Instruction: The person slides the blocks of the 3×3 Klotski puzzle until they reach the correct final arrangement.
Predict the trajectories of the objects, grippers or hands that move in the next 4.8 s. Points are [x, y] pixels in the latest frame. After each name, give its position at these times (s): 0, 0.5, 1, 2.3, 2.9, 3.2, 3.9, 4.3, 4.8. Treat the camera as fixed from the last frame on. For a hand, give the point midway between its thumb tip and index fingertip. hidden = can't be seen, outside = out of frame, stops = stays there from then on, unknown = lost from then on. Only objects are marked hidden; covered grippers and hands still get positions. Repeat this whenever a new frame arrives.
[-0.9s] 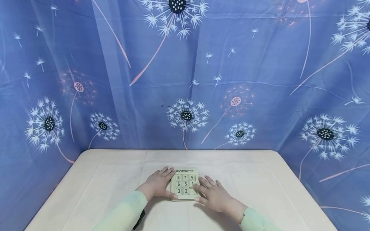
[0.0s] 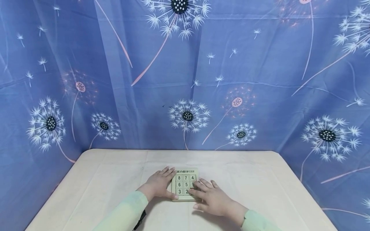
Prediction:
right hand: [192, 198] [192, 200] [192, 200] [198, 199] [198, 199] [199, 199] [200, 199] [195, 196] [187, 198]

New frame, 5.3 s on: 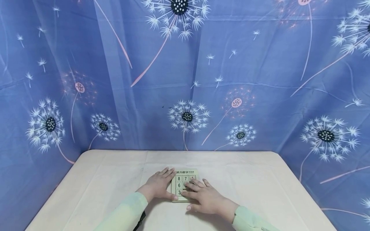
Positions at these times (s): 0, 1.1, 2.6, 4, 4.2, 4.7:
right hand: [185, 200] [188, 200] [193, 200] [193, 197] [191, 194] [185, 192]

